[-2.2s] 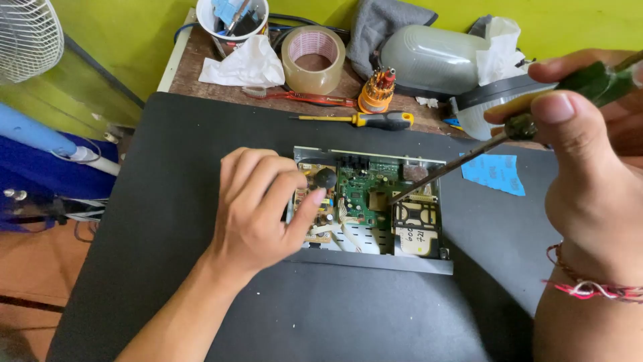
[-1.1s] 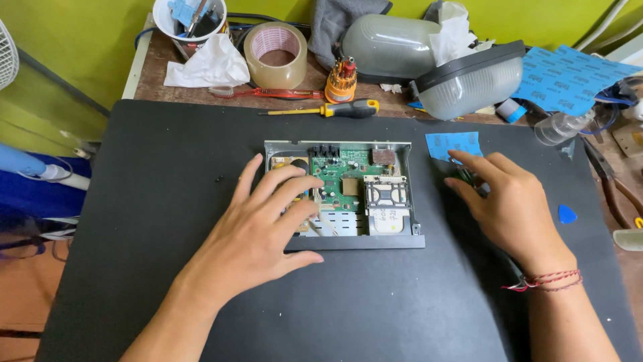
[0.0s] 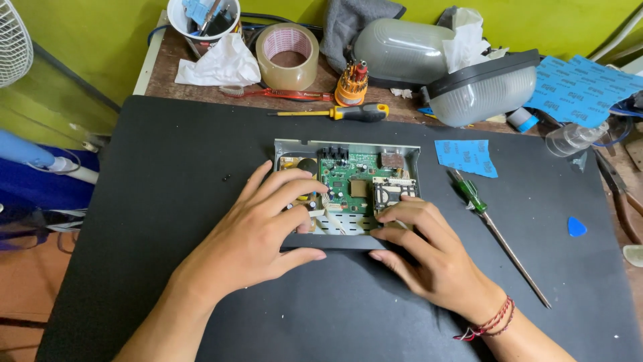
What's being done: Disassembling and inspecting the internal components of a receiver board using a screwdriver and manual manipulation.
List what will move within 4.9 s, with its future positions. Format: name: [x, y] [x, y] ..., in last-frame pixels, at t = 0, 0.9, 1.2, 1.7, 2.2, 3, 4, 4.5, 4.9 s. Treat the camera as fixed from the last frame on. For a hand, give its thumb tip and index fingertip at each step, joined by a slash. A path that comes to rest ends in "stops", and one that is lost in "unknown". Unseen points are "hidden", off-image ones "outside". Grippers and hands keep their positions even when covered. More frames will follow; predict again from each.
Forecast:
open TV receiver with metal chassis and black front panel: [349, 195] [390, 215] [390, 200] [381, 183] [381, 208] [373, 191] [358, 174] [354, 178] [356, 179]
left hand: [323, 256]/[297, 238] [308, 233]/[286, 180] [301, 220]/[285, 164] [288, 189]/[269, 137] [289, 209]/[281, 161] [298, 216]/[277, 170] [313, 235]/[306, 216] [316, 242]/[308, 219] [316, 242]/[305, 223]
right hand: [375, 255]/[377, 234] [448, 249]/[490, 206] [493, 222]/[521, 178] [482, 215]/[507, 173] [493, 251]/[489, 203] [456, 238]/[478, 197] [411, 231]/[419, 206] [388, 239]/[406, 208] [387, 233]/[405, 215]

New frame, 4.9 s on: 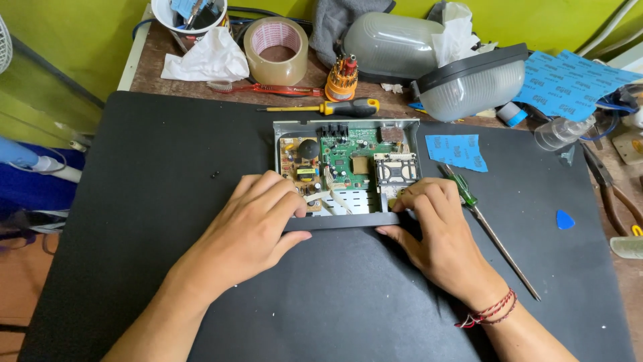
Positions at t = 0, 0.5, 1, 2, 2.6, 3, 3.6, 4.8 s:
open TV receiver with metal chassis and black front panel: [349, 175] [348, 178] [366, 184] [366, 193] [364, 193] [374, 199] [381, 259] [380, 256]
left hand: [309, 239]/[297, 219] [286, 252]/[282, 209] [317, 271]/[310, 237] [333, 258]/[319, 257] [339, 257]/[328, 260] [345, 263]/[339, 188] [312, 245]/[316, 214] [314, 241]/[310, 219]
right hand: [380, 229]/[398, 211] [387, 228]/[403, 207] [346, 267]/[350, 232] [325, 291]/[343, 252] [329, 283]/[352, 257] [366, 280]/[408, 260] [455, 348]/[462, 277] [445, 340]/[467, 272]

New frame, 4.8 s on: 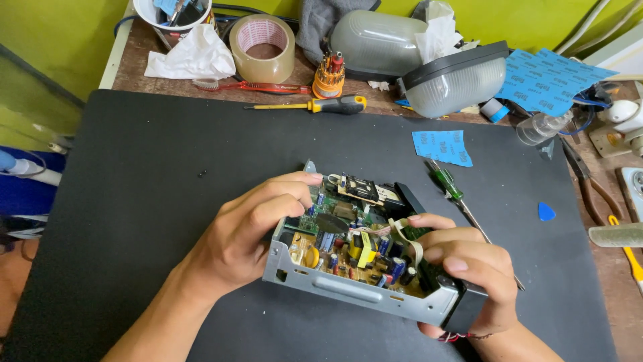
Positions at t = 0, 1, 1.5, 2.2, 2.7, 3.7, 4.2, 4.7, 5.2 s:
open TV receiver with metal chassis and black front panel: [367, 249] [333, 241] [334, 242] [335, 247] [335, 248] [332, 244] [330, 241] [313, 220] [310, 218]
left hand: [301, 236]/[296, 214] [295, 188]/[298, 183] [295, 190]/[293, 193] [293, 186]/[293, 194] [294, 187]/[295, 196] [292, 183]/[294, 190] [288, 182]/[289, 189] [267, 163]/[269, 175] [264, 162]/[266, 176]
right hand: [431, 329]/[451, 263] [397, 204]/[386, 181] [401, 207]/[394, 189] [398, 204]/[394, 194] [406, 207]/[404, 198] [401, 194]/[392, 192] [397, 191]/[382, 187] [361, 269]/[348, 204] [358, 272]/[346, 197]

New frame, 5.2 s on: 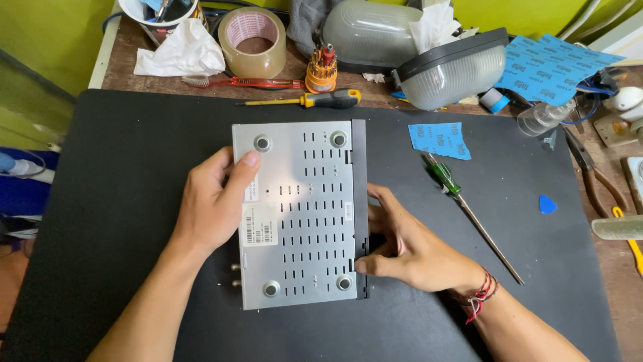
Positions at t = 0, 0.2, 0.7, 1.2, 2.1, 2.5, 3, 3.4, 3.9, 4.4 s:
left hand: [254, 157]/[257, 172] [248, 158]/[254, 177] [248, 156]/[251, 182] [247, 156]/[251, 181] [259, 157]/[266, 163] [261, 156]/[267, 164] [280, 153]/[245, 121] [353, 149]/[337, 136] [348, 145]/[331, 148] [346, 147]/[333, 145]
right hand: [350, 269]/[338, 192] [356, 264]/[343, 191] [358, 265]/[343, 190] [358, 265]/[342, 189] [355, 198]/[348, 192] [355, 200]/[349, 194] [349, 214]/[368, 134] [352, 204]/[355, 137] [353, 209]/[358, 140] [354, 211]/[361, 142]

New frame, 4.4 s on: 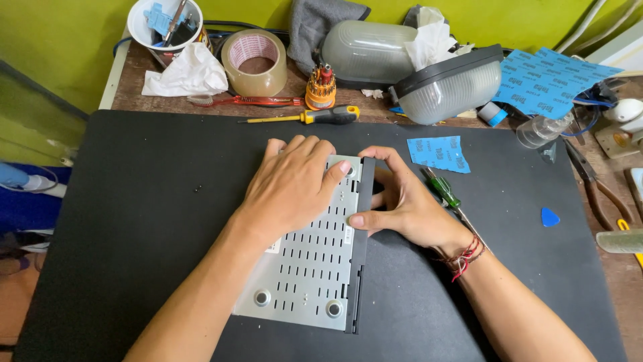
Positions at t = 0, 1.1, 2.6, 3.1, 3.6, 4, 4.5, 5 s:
open TV receiver with metal chassis and black front panel: [304, 239] [293, 221] stops
left hand: [342, 164]/[330, 161] [310, 146]/[294, 148] [302, 142]/[289, 142] [302, 142]/[289, 143] [304, 144]/[289, 144] [307, 146]/[294, 147] stops
right hand: [350, 226]/[357, 158] [346, 228]/[345, 164] [337, 251]/[331, 166] [338, 250]/[331, 166] [345, 232]/[342, 166] [332, 203]/[340, 160] [334, 203]/[345, 160] [342, 261]/[340, 174]

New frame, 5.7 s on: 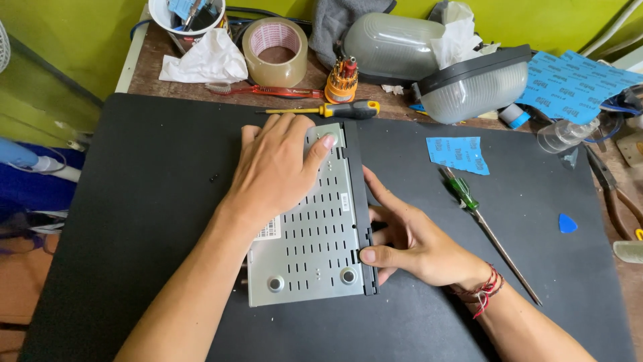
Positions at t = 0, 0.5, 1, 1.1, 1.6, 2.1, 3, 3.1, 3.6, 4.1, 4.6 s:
open TV receiver with metal chassis and black front panel: [308, 212] [308, 213] [306, 211] [306, 211] [307, 214] [310, 206] [302, 203] [303, 204] [303, 206] [309, 196] [313, 199]
left hand: [327, 140]/[310, 142] [327, 140]/[310, 141] [325, 139]/[308, 141] [324, 139]/[307, 140] [351, 167]/[327, 138] [366, 287]/[354, 208] [357, 280]/[347, 222] [357, 281]/[349, 223] [358, 285]/[351, 221] [260, 195]/[213, 154] [276, 188]/[265, 179]
right hand: [363, 255]/[364, 169] [363, 257]/[365, 171] [363, 253]/[362, 171] [362, 255]/[362, 172] [365, 284]/[363, 174] [368, 290]/[364, 173] [362, 285]/[356, 176] [362, 285]/[356, 177] [363, 287]/[359, 174] [373, 284]/[352, 190] [367, 254]/[348, 206]

